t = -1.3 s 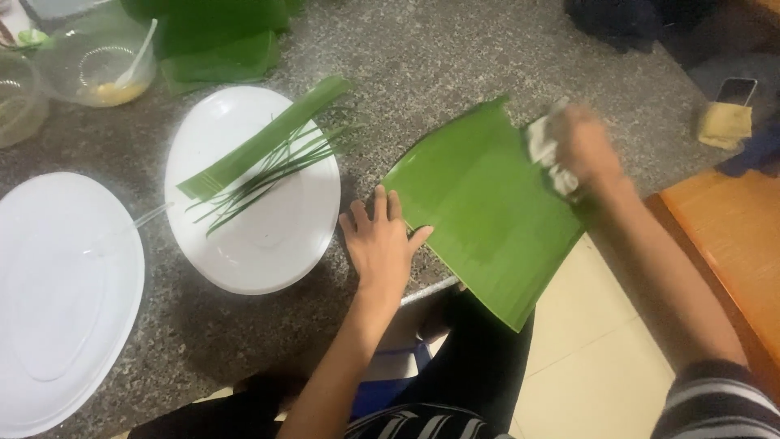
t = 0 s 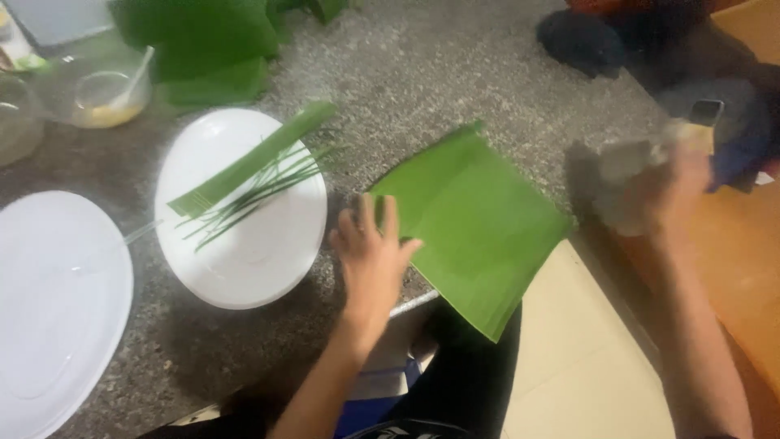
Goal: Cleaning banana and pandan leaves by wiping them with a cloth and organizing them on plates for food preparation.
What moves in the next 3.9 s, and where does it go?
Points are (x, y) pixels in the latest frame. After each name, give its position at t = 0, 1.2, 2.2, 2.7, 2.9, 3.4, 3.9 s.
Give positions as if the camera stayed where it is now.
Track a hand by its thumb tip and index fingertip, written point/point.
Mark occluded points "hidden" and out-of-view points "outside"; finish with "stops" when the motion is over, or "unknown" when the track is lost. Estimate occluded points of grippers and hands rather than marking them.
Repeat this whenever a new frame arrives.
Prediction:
large banana leaf piece: (473, 229) (432, 153) (128, 276) (115, 237) (95, 239) (119, 186) (145, 192)
off-white wiping cloth: (631, 183) (635, 122) (401, 199) stops
left hand: (422, 247)/(390, 200) (286, 144)/(282, 170) (57, 182)/(120, 119) (16, 115)/(57, 124) outside/(23, 129) (4, 101)/(27, 110) (13, 105)/(54, 129)
right hand: (668, 154)/(672, 137) (624, 109)/(631, 122) (192, 122)/(170, 95) (129, 112)/(113, 111) (122, 125)/(101, 118) (113, 127)/(101, 121) (130, 134)/(126, 127)

